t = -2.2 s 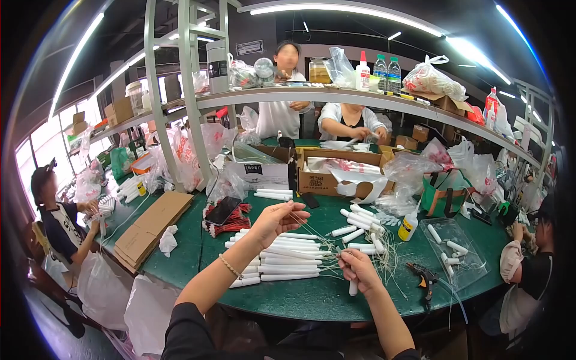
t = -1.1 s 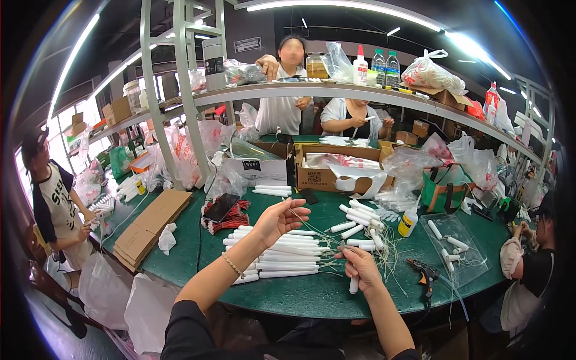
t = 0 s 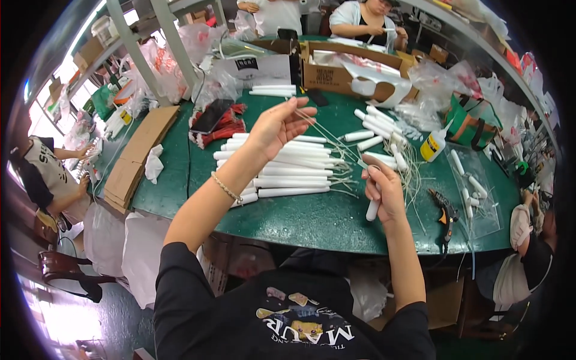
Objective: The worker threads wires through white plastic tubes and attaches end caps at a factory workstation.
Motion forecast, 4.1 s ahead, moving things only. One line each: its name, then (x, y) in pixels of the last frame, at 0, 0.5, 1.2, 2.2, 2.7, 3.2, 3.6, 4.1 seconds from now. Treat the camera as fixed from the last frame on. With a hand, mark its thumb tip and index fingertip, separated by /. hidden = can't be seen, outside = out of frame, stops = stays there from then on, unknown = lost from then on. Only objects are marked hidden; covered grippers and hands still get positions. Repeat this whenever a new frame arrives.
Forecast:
short white tube base with wires: (373, 206) (372, 215) (371, 216) (373, 215) (371, 215) (371, 216) (384, 261) outside
left hand: (293, 99)/(305, 102) (305, 99)/(313, 103) (299, 100)/(312, 105) (290, 105)/(304, 109) (290, 106)/(305, 109) (288, 106)/(301, 110) (312, 150)/(331, 154) (332, 258)/(341, 257)
right hand: (372, 169)/(363, 158) (363, 181)/(358, 173) (361, 182)/(355, 178) (366, 177)/(361, 173) (367, 179)/(361, 174) (370, 177)/(367, 172) (401, 219)/(401, 219) (450, 345)/(450, 341)

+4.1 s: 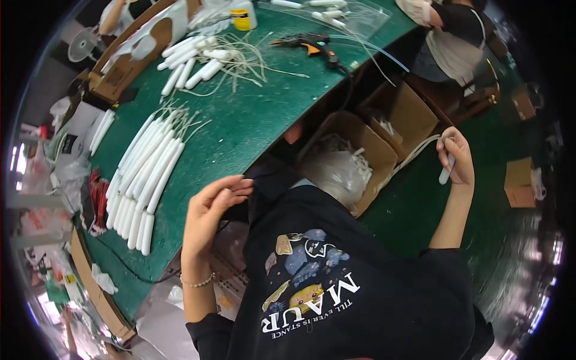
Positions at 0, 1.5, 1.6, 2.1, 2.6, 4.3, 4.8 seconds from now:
short white tube base with wires: (446, 169) hidden hidden hidden (384, 86) hidden hidden
left hand: (229, 188)/(240, 177) (215, 175)/(232, 166) (213, 175)/(231, 166) (217, 175)/(234, 166) (154, 133)/(164, 124) (139, 75)/(135, 76) (141, 79)/(138, 79)
right hand: (448, 138)/(444, 136) (436, 96)/(427, 85) (437, 90)/(429, 80) (453, 86)/(448, 78) (378, 34)/(379, 36) unknown

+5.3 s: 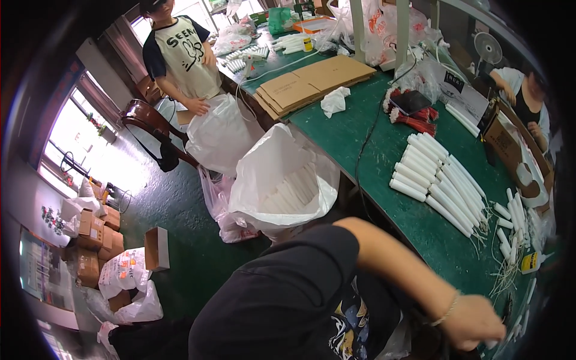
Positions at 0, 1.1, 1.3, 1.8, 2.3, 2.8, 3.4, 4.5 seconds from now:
long tapered white plastic tube: (491, 341) (438, 312) (428, 308) (439, 285) (433, 276) (422, 293) (412, 301) (406, 295)
left hand: (478, 343)/(491, 338) (430, 331)/(427, 328) (420, 324)/(418, 322) (444, 299)/(437, 306) (441, 288)/(437, 294) (425, 305)/(433, 293) (409, 310)/(419, 305) (414, 306)/(418, 305)

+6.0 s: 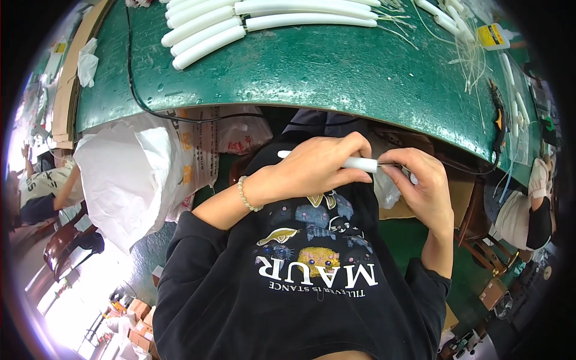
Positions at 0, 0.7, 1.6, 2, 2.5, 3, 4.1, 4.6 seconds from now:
short white tube base with wires: (414, 178) (384, 186) hidden hidden hidden hidden (209, 48) (209, 48)
long tapered white plastic tube: (331, 160) (328, 161) (423, 167) (425, 155) (426, 162) outside (295, 17) (307, 20)
left hand: (363, 175)/(362, 158) (366, 182)/(359, 164) (353, 239)/(352, 228) (350, 213)/(346, 205) (358, 167)/(359, 172) unknown
right hand: (390, 171)/(388, 160) (382, 175)/(379, 142) (466, 164)/(463, 151) (481, 139)/(475, 132) (477, 155)/(470, 144) (380, 50)/(362, 27) outside outside

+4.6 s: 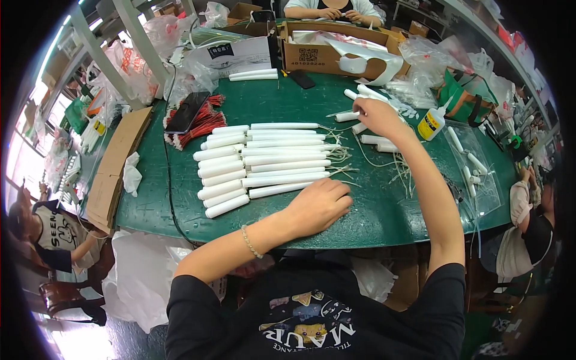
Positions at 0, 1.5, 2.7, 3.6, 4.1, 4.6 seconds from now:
short white tube base with wires: hidden (409, 193) (384, 253) (405, 239) hidden hidden
left hand: (347, 211)/(347, 202) (363, 195)/(375, 187) (348, 240)/(347, 239) (315, 221)/(313, 221) (301, 218)/(296, 217) (297, 220)/(289, 213)
right hand: (362, 118)/(361, 113) (420, 201)/(420, 186) (373, 214)/(371, 212) (399, 190)/(402, 187) (390, 177)/(390, 177) (383, 177)/(384, 175)

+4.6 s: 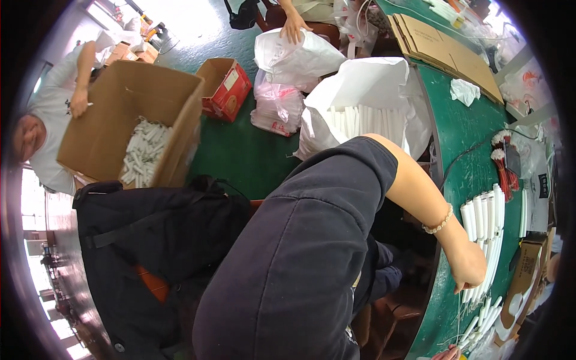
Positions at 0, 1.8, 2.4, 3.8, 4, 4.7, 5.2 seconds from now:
short white tube base with wires: hidden outside outside (415, 346) (414, 345) (420, 347) (425, 349)
long tapered white plastic tube: hidden (483, 311) (423, 296) (414, 303) (416, 301) (416, 290) (466, 307)
left hand: (454, 294)/(457, 285) (480, 310)/(495, 314) (417, 302)/(426, 299) (415, 309)/(413, 305) (419, 310)/(416, 306) (409, 317)/(424, 307) (477, 288)/(477, 282)
right hand: (458, 347)/(456, 345) outside outside (418, 330)/(420, 331) (416, 329)/(419, 330) (408, 323)/(422, 319) (450, 345)/(450, 337)

